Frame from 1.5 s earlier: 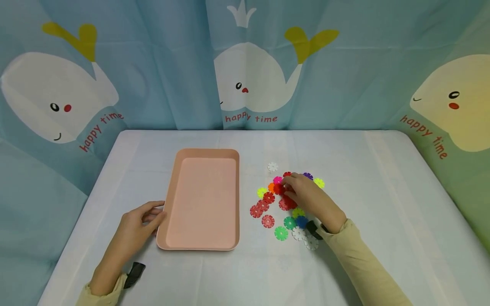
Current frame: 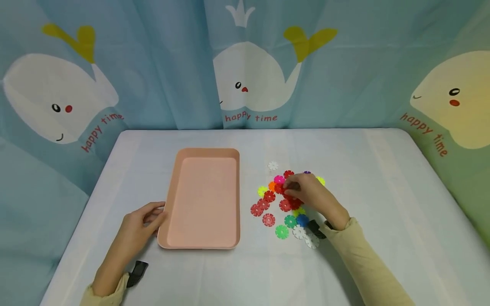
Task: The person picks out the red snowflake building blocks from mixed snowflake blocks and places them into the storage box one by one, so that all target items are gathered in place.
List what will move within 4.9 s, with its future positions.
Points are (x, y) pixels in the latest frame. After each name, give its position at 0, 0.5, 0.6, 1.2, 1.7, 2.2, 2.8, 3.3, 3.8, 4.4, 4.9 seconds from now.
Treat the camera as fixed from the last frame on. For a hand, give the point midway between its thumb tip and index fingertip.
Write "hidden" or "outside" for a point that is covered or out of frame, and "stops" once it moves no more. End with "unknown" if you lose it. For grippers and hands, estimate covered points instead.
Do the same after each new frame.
red snowflake block: (287, 193) (285, 192) (283, 192) (274, 190) (263, 190) (252, 189) (240, 190) (229, 191) (221, 193) (219, 197) (218, 198)
right hand: (294, 193) (292, 191) (292, 191) (282, 189) (271, 189) (260, 188) (247, 189) (236, 190) (228, 193) (226, 197) (225, 198)

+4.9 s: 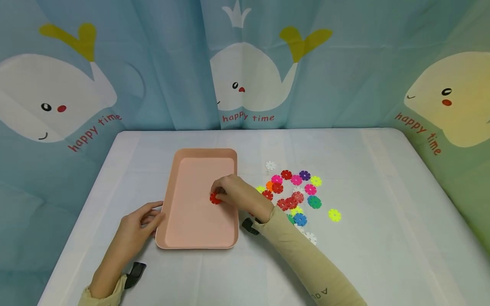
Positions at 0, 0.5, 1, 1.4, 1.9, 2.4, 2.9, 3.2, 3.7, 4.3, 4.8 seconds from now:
right hand: (223, 198) (222, 199) (222, 197) (225, 194) (238, 189) (250, 187) (262, 186) (267, 186) (276, 188) (284, 190) (284, 189)

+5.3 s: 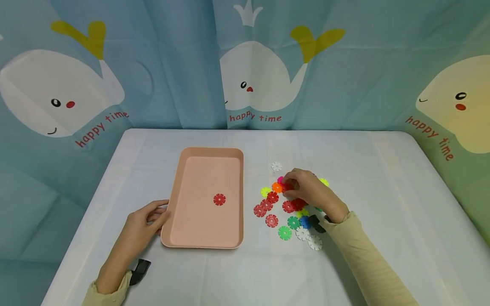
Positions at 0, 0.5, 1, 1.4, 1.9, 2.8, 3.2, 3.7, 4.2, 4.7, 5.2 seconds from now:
red snowflake block: (289, 186) (286, 188) (284, 188) (280, 188) (271, 189) (252, 192) (245, 193) (237, 195) (228, 200) (223, 206) (220, 212)
right hand: (292, 190) (293, 190) (293, 189) (290, 188) (279, 190) (260, 194) (253, 194) (245, 197) (236, 201) (231, 208) (227, 212)

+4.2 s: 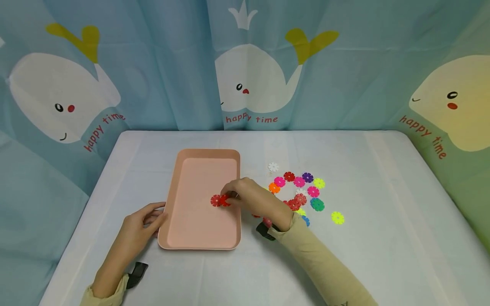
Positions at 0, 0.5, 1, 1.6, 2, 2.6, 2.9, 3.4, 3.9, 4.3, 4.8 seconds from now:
red snowflake block: (225, 201) (220, 207) (217, 213) (215, 216) stops
right hand: (233, 202) (228, 209) (224, 212) (224, 211) (229, 210) (243, 204) (249, 201) (263, 201) (271, 201) (275, 201) (277, 200)

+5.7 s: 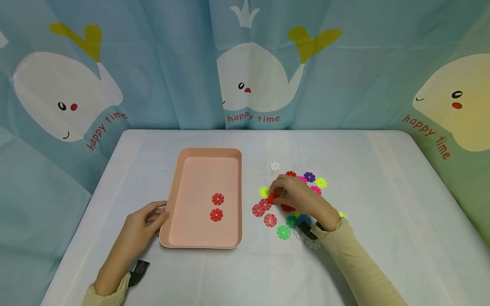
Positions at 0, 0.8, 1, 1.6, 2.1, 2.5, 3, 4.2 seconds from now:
red snowflake block: (273, 198) (269, 197) (266, 196) (258, 193) (245, 197) (239, 200) (230, 202) (222, 209)
right hand: (281, 200) (279, 197) (277, 196) (268, 194) (255, 198) (248, 201) (240, 201) (230, 206)

